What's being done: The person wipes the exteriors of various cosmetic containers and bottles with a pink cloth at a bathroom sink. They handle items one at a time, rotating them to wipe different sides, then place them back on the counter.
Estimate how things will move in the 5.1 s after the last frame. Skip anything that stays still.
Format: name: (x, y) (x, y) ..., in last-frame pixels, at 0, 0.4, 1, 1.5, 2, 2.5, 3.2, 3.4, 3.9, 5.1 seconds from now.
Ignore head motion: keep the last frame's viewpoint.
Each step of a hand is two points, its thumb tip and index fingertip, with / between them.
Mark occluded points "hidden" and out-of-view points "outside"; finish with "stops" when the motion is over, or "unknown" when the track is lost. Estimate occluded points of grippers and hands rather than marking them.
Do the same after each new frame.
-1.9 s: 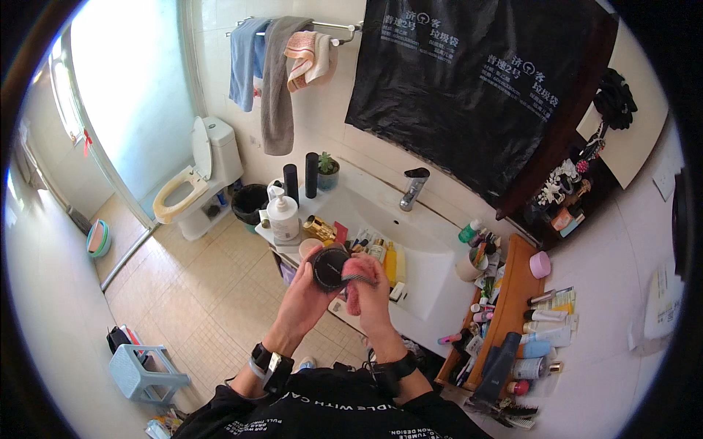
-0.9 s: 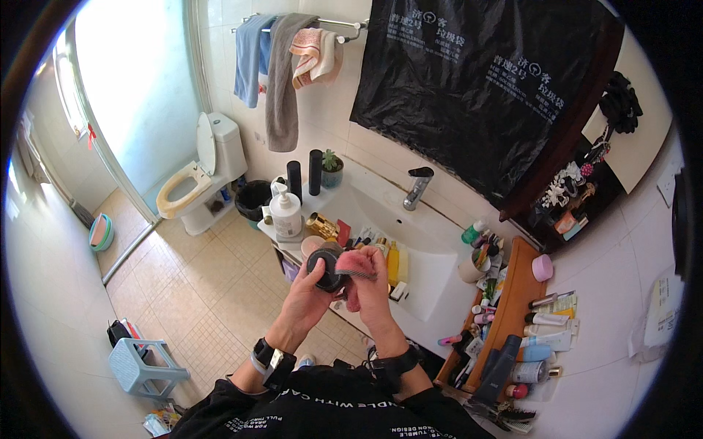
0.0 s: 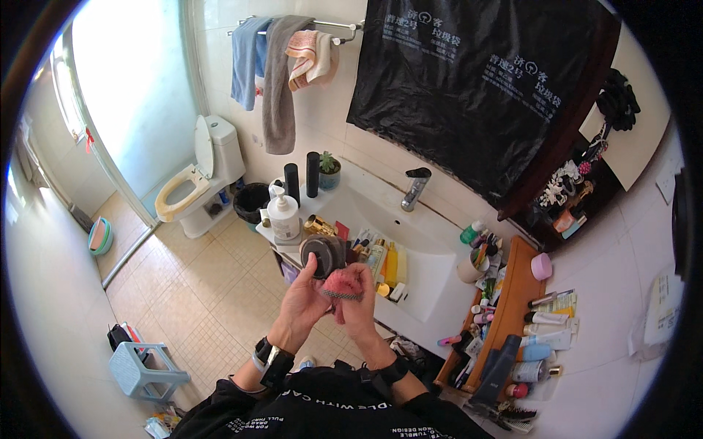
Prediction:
pink cloth with gray trim: (342, 286) (348, 284) (366, 310) (396, 316) (384, 310) (416, 308) (483, 307) (478, 311) (474, 309) (387, 269)
round black jar: (323, 257) (320, 257) (352, 286) (401, 286) (388, 281) hidden hidden hidden hidden hidden
round pink jar: (542, 266) (542, 266) (542, 266) (542, 266) (542, 266) (542, 266) (540, 267) (536, 269) (532, 249) (338, 255)
left hand: (311, 257)/(329, 251) (310, 256)/(327, 248) (343, 280)/(348, 272) (374, 272)/(382, 277) (382, 264)/(387, 266) (434, 249)/(441, 253) (532, 278)/(530, 254) (530, 282)/(533, 251) (527, 247)/(527, 244) (315, 238)/(351, 241)
right hand: (334, 278)/(345, 271) (342, 275)/(350, 266) (369, 289)/(363, 289) (406, 291)/(400, 289) (392, 291)/(391, 287) (438, 295)/(439, 290) (510, 307)/(502, 298) (503, 309)/(497, 300) (500, 305)/(493, 295) (383, 258)/(396, 247)

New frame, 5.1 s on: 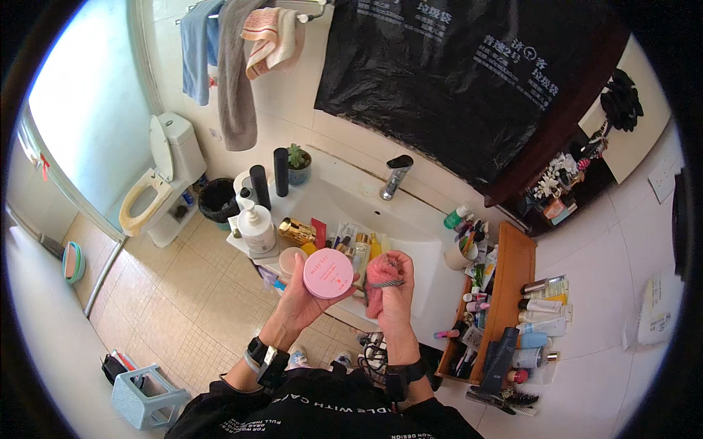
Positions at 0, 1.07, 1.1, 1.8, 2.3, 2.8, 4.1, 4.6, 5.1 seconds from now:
pink cloth with gray trim: (380, 279) (339, 269) (338, 272) (350, 269) (355, 269) (348, 268) (340, 267) (349, 264) (346, 272)
left hand: (297, 253)/(337, 250) (302, 261)/(320, 248) (300, 260)/(319, 247) (307, 272)/(310, 242) (338, 291)/(322, 258) (335, 291)/(322, 258) (340, 290)/(326, 260) (332, 279)/(325, 254) (310, 262)/(325, 251)
right hand: (375, 267)/(387, 253) (337, 279)/(335, 265) (335, 282)/(331, 270) (341, 282)/(340, 267) (342, 276)/(343, 263) (334, 278)/(334, 265) (337, 269)/(332, 257) (342, 268)/(336, 254) (333, 281)/(335, 258)

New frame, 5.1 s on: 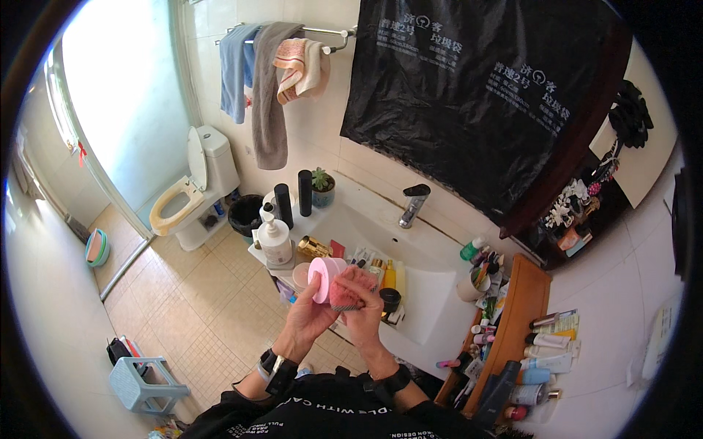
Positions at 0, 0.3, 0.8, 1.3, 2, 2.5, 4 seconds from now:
pink cloth with gray trim: (350, 289) (356, 281) (353, 269) (358, 271) (355, 268) (363, 285) (360, 272)
round pink jar: (326, 280) (330, 284) (334, 288) (333, 287) (338, 291) (334, 273) (336, 285)
left hand: (317, 275)/(334, 268) (314, 275)/(335, 269) (324, 280)/(341, 272) (327, 282)/(340, 270) (328, 287)/(343, 271) (323, 271)/(347, 263) (329, 279)/(340, 265)
right hand: (337, 295)/(341, 274) (348, 283)/(345, 267) (344, 276)/(343, 256) (349, 281)/(349, 266) (355, 269)/(345, 258) (355, 285)/(354, 275) (344, 287)/(347, 265)

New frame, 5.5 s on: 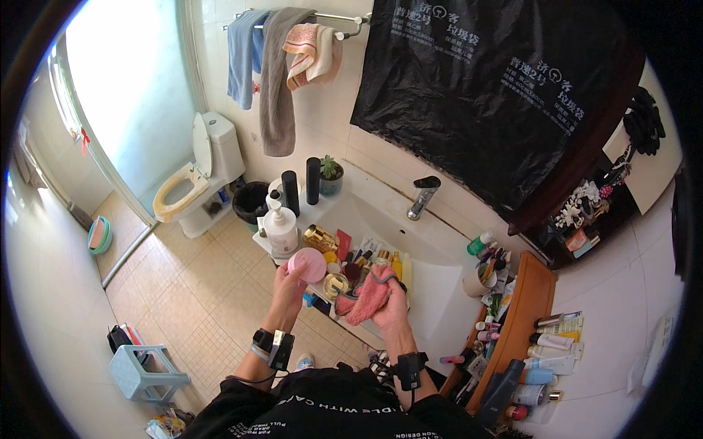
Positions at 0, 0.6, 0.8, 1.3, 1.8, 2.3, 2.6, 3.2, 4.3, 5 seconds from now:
pink cloth with gray trim: (367, 296) (351, 288) (351, 287) (377, 295) (373, 314) (400, 330) (386, 326) (430, 315) (474, 346) (469, 341)
round pink jar: (308, 266) (311, 264) (311, 265) (305, 267) (355, 286) (403, 303) (385, 299) hidden hidden hidden
rectangular gold bottle with black cap: (548, 320) (548, 320) (548, 320) (548, 320) (548, 320) (548, 320) (548, 320) (548, 320) (548, 320) (515, 286)
left hand: (301, 260)/(301, 255) (306, 259)/(308, 253) (306, 258)/(309, 253) (296, 260)/(301, 255) (349, 283)/(353, 275) (370, 290)/(369, 279) (372, 292)/(372, 285) (427, 291)/(429, 284) (532, 330)/(539, 309) (507, 282)/(511, 283)
right hand: (387, 273)/(379, 266) (365, 267)/(359, 263) (363, 268)/(359, 262) (399, 271)/(389, 266) (382, 282)/(371, 285) (416, 302)/(409, 302) (397, 300)/(397, 295) (457, 302)/(449, 293) (502, 337)/(498, 328) (499, 333)/(483, 325)

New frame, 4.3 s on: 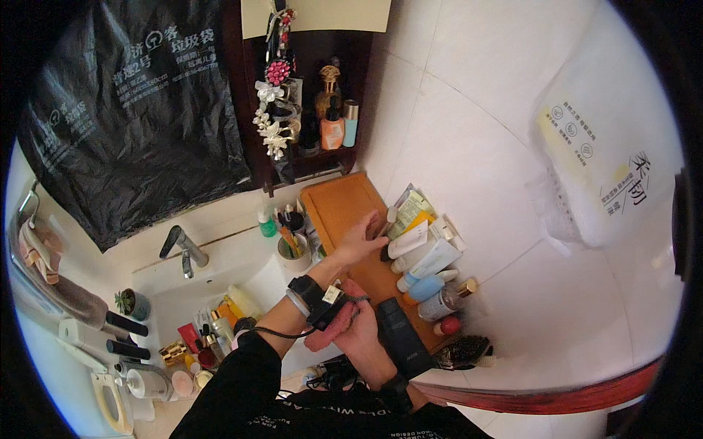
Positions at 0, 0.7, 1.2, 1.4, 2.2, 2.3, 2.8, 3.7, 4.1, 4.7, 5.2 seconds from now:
pink cloth with gray trim: (334, 323) (322, 327) (274, 346) (243, 360) (214, 375) (210, 369) (202, 359) (213, 364) (206, 364) (205, 351) (203, 358)
rectangular gold bottle with black cap: (387, 223) (299, 254) (239, 345) (222, 356) (186, 375) (187, 376) (197, 393) (191, 386) (190, 388) (186, 388) (175, 389)
left hand: (386, 240)/(376, 213) (294, 253)/(305, 242) (213, 338)/(244, 321) (206, 353)/(234, 337) (182, 372)/(198, 355) (183, 372)/(199, 356) (174, 380)/(197, 357) (206, 375)/(195, 361) (187, 376)/(192, 361) (165, 381)/(186, 356) (154, 390)/(175, 354)
right hand: (352, 288)/(340, 286) (341, 294)/(321, 301) (265, 348)/(266, 340) (239, 359)/(241, 351) (211, 374)/(215, 363) (208, 369)/(212, 359) (201, 363)/(203, 352) (197, 359)/(194, 349) (198, 363)/(192, 354) (194, 354)/(193, 340) (197, 374)/(197, 353)

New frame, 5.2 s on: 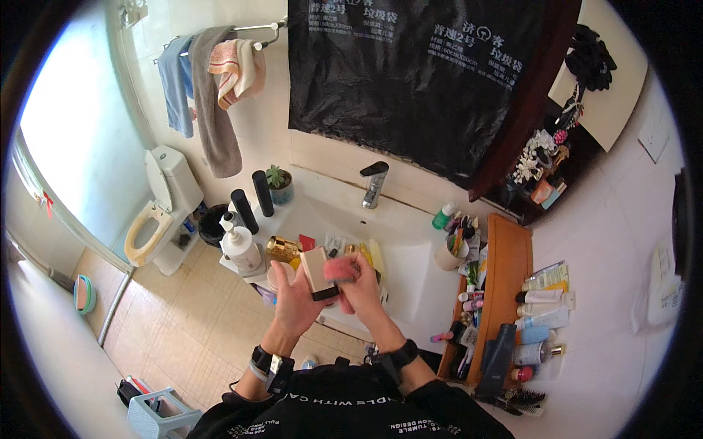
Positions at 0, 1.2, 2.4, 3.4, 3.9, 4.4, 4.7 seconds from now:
pink cloth with gray trim: (342, 271) (332, 268) (319, 289) (325, 258) (321, 269) (334, 271) (332, 270)
left hand: (274, 259)/(325, 249) (297, 260)/(324, 255) (285, 257)/(316, 246) (297, 263)/(317, 250) (317, 280)/(315, 252) (315, 273)/(317, 255) (306, 267)/(317, 263)
right hand: (323, 279)/(338, 263) (325, 272)/(336, 264) (313, 290)/(327, 281) (318, 263)/(332, 255) (314, 268)/(323, 260) (326, 259)/(324, 252) (320, 264)/(324, 255)

